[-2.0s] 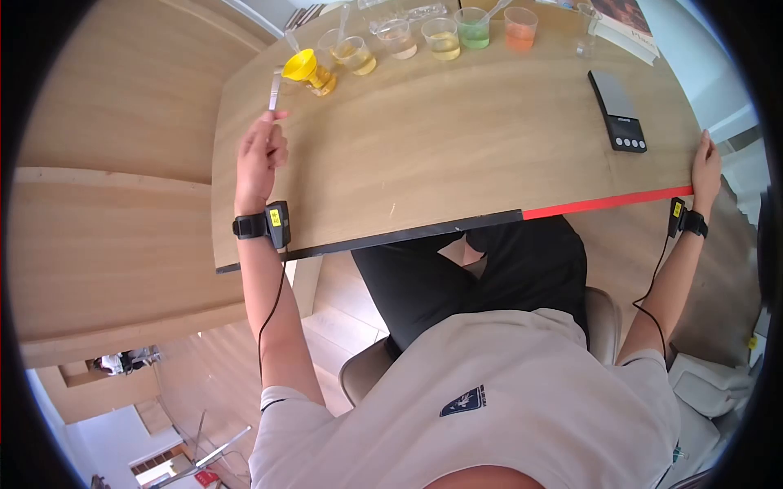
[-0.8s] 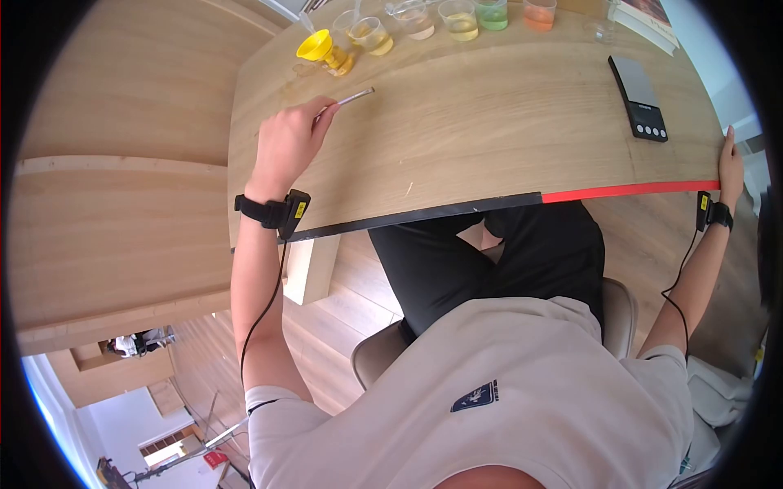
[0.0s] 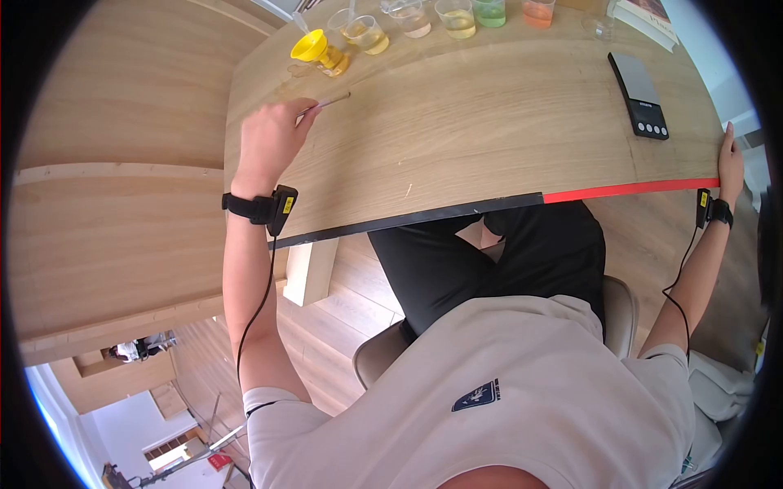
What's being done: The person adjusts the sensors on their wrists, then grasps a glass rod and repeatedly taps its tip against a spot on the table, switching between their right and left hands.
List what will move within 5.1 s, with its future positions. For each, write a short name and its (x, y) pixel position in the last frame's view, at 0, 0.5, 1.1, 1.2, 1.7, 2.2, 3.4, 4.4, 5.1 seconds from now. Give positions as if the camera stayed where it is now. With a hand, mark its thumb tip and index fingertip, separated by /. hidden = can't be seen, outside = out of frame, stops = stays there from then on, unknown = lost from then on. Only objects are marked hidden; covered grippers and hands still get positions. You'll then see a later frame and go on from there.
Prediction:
thin stirring rod: (314, 108) (315, 112) (312, 119) (311, 118) (318, 108) (316, 121) (337, 96) (317, 110) (312, 111)
left hand: (316, 108)/(312, 107) (319, 113)/(313, 109) (316, 119)/(311, 118) (316, 120)/(310, 120) (325, 109)/(325, 103) (318, 122)/(322, 118) (345, 97)/(345, 94) (319, 110)/(319, 110) (315, 109)/(313, 113)

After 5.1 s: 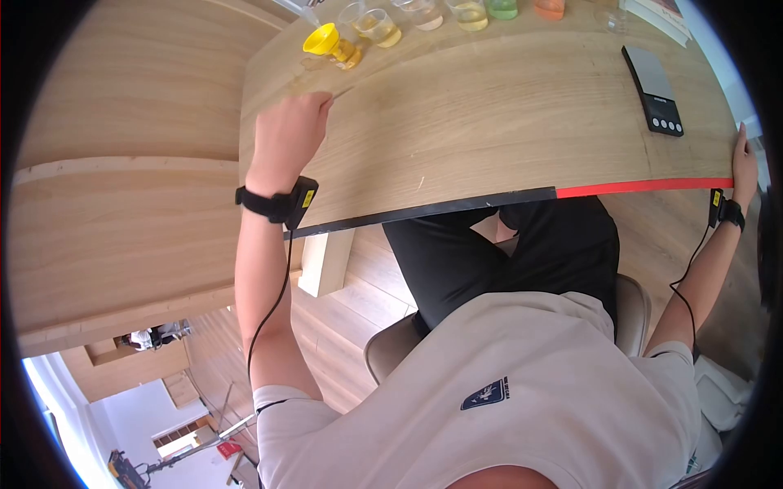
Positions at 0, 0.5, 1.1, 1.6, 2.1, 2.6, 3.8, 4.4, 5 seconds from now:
thin stirring rod: (325, 104) (342, 105) (328, 122) (339, 98) (324, 113) (333, 105) (352, 116) (326, 98) (352, 140)
left hand: (328, 103)/(326, 106) (346, 103)/(347, 105) (331, 121)/(332, 123) (347, 95)/(345, 93) (328, 107)/(324, 105) (335, 105)/(333, 105) (353, 118)/(351, 118) (328, 95)/(325, 97) (349, 147)/(348, 149)

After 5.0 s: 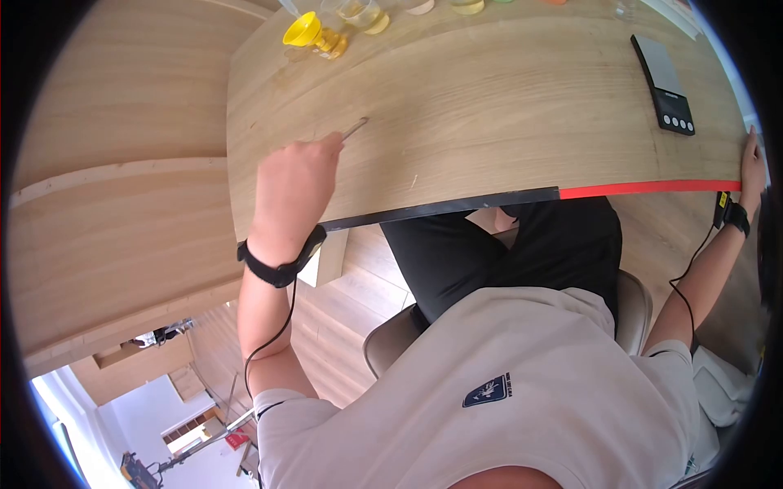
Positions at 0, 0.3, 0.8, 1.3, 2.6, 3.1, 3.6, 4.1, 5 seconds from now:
thin stirring rod: (338, 139) (294, 124) (368, 77) (348, 110) (231, 88) (250, 110) (244, 100) (236, 91) (247, 100)
left hand: (336, 147)/(334, 149) (297, 121)/(293, 124) (370, 79)/(362, 82) (351, 111)/(345, 116) (229, 92)/(233, 81) (248, 111)/(246, 96) (240, 105)/(243, 101) (235, 104)/(236, 91) (226, 110)/(234, 100)

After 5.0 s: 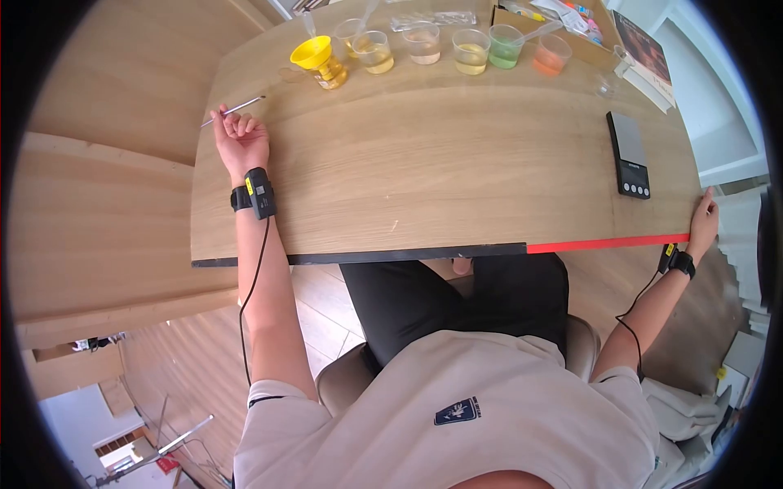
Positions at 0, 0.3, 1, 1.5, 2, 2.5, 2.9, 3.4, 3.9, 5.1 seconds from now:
thin stirring rod: (232, 110) (233, 105) (231, 108) (279, 99) (302, 91) (305, 93) (306, 91) (306, 91) (305, 91) (310, 94)
left hand: (210, 115)/(220, 107) (212, 112)/(222, 103) (213, 111)/(223, 102) (256, 89)/(279, 86) (289, 89)/(302, 86) (295, 91)/(306, 89) (296, 91)/(306, 83) (295, 90)/(306, 77) (293, 90)/(303, 82) (299, 91)/(308, 82)

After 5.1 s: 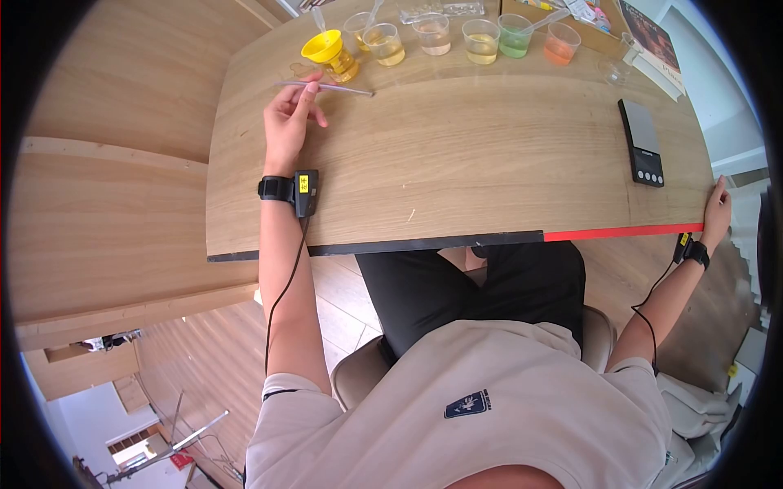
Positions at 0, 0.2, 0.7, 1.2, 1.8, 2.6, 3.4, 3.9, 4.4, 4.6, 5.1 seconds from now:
left hand: (313, 84)/(322, 75) (312, 84)/(319, 74) (316, 86)/(324, 78) (320, 88)/(325, 81) (319, 92)/(324, 85) (319, 91)/(325, 83) (321, 92)/(327, 80) (323, 94)/(329, 84) stops

